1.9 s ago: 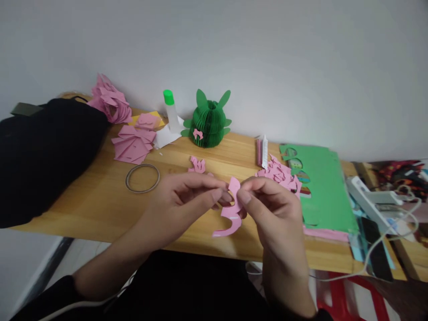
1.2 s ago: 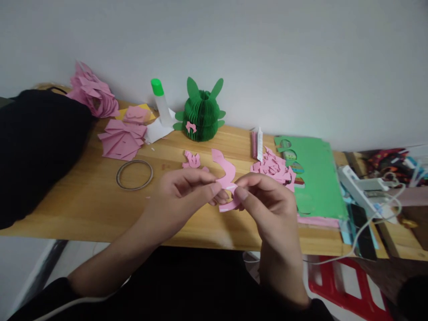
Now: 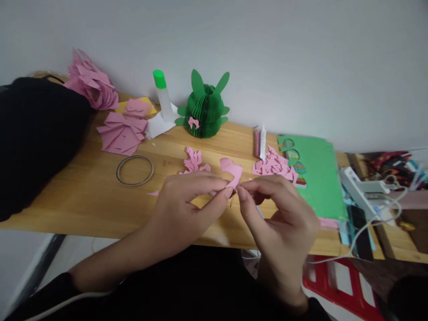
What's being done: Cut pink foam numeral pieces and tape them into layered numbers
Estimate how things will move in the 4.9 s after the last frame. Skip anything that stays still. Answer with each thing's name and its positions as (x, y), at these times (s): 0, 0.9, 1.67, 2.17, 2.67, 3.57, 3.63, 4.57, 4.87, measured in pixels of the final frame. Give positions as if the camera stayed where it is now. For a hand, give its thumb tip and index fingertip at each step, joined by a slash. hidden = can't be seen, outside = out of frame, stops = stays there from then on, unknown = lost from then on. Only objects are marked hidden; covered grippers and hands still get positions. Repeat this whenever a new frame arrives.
pink foam numeral 3 piece: (233, 177) (201, 169) (171, 162) (162, 162) (146, 162) (112, 162) (106, 161) (299, 90) (326, 89)
left hand: (229, 187)/(232, 208) (194, 177)/(202, 190) (166, 170)/(170, 178) (155, 166)/(160, 170) unknown
right hand: (243, 191)/(240, 190) (209, 180)/(206, 181) (180, 171)/(173, 171) (181, 154)/(180, 161) (162, 129)/(151, 129) (139, 119)/(147, 120) (133, 115)/(146, 128) (273, 129)/(272, 129) (286, 126)/(276, 130)

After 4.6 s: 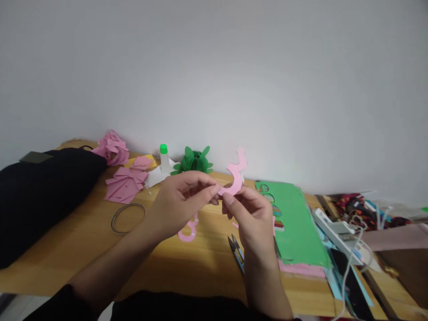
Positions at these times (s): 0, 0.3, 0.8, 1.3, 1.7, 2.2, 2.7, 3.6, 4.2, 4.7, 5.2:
pink foam numeral 3 piece: (236, 173) (249, 172) (261, 179) (266, 183) (266, 183) (251, 179) (238, 185) (211, 236) (212, 231) stops
layered pink foam numeral 8: (189, 231) (189, 231) (189, 231) (189, 231) (189, 231) (189, 231) (189, 231) (189, 231) (195, 229) (206, 259) (204, 268)
left hand: (218, 188)/(221, 193) (223, 184)/(227, 183) (231, 194)/(239, 198) (233, 197)/(242, 199) (231, 195)/(239, 197) (185, 175)/(188, 178) (150, 179)/(148, 174) (178, 218)/(174, 219) (186, 227)/(181, 235) (203, 248)/(199, 258) (208, 253)/(205, 256)
right hand: (223, 195)/(220, 196) (231, 192)/(226, 194) (237, 199)/(234, 200) (243, 203)/(239, 201) (243, 205)/(240, 201) (236, 199)/(235, 207) (231, 202)/(237, 217) (208, 246)/(212, 261) (218, 246)/(215, 256) (208, 257)/(208, 270) (208, 259)/(204, 275)

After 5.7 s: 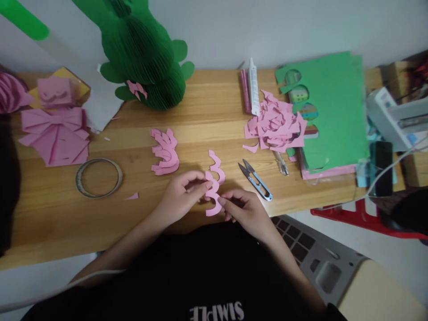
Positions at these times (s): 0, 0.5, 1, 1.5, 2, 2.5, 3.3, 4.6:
layered pink foam numeral 8: (213, 194) (213, 188) (221, 171) (216, 170) stops
left hand: (214, 185)/(211, 186) (212, 189)/(212, 185) (207, 186)/(209, 183) (212, 186)/(213, 182) (212, 186)/(211, 185) (207, 191)/(207, 195) stops
right hand: (215, 200)/(218, 206) (217, 198)/(220, 202) (227, 179)/(232, 187) (221, 177)/(228, 185) (221, 176)/(226, 183) stops

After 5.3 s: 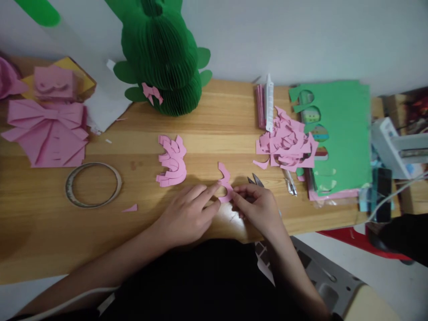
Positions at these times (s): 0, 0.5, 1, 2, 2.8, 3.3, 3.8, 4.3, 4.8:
layered pink foam numeral 8: (225, 183) (225, 182) (226, 182) (226, 183) (225, 186) (225, 186) (224, 186) (219, 183) (217, 195)
left hand: (210, 207)/(214, 206) (211, 206)/(214, 207) (211, 206)/(215, 206) (212, 205)/(216, 206) (229, 214)/(225, 174) (224, 205)/(223, 180) (217, 192)/(224, 174) (216, 186)/(216, 185) (212, 198)/(213, 198)
right hand: (229, 192)/(229, 195) (227, 181)/(227, 185) (225, 176)/(226, 182) (221, 165)/(226, 174) (235, 204)/(233, 191) (230, 204)/(228, 189) (232, 207)/(225, 196) (225, 195)/(212, 187) (244, 208)/(235, 193)

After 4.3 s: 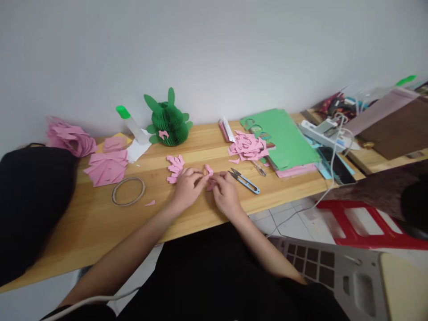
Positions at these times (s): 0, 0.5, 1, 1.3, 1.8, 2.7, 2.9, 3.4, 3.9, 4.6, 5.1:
layered pink foam numeral 8: (209, 177) (204, 174) (222, 175) (223, 179) (224, 181) (226, 182) (226, 183) (223, 182) (210, 181) (213, 184) (208, 185)
left hand: (207, 177)/(208, 180) (201, 173)/(203, 178) (214, 179)/(212, 179) (220, 186)/(221, 185) (228, 193)/(226, 188) (235, 207)/(230, 187) (235, 207)/(230, 189) (230, 205)/(226, 187) (217, 192)/(214, 186) (211, 196)/(216, 185) (207, 197)/(207, 189)
right hand: (215, 184)/(206, 181) (223, 178)/(217, 174) (224, 194)/(221, 178) (230, 201)/(228, 183) (235, 205)/(229, 185) (235, 190)/(228, 183) (232, 189)/(228, 183) (233, 187)/(226, 182) (229, 181)/(227, 181) (228, 179)/(221, 179) (231, 208)/(223, 202)

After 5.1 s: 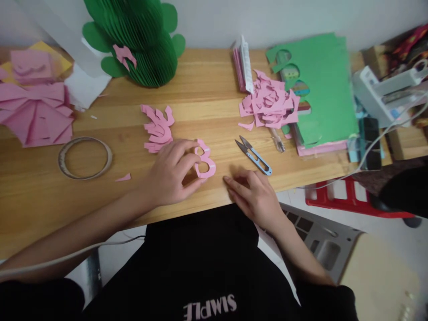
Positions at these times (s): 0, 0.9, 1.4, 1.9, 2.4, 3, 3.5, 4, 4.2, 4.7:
left hand: (202, 176)/(203, 165) (195, 174)/(203, 171) (195, 170)/(204, 166) (212, 184)/(211, 166) stops
right hand: (231, 190)/(222, 180) (213, 155)/(209, 153) (218, 157)/(214, 156) (218, 157)/(213, 150) (218, 157)/(214, 154) (219, 157)/(213, 152) (219, 158)/(214, 154) (219, 158)/(216, 156) (219, 156)/(214, 153) (215, 152)/(215, 155)

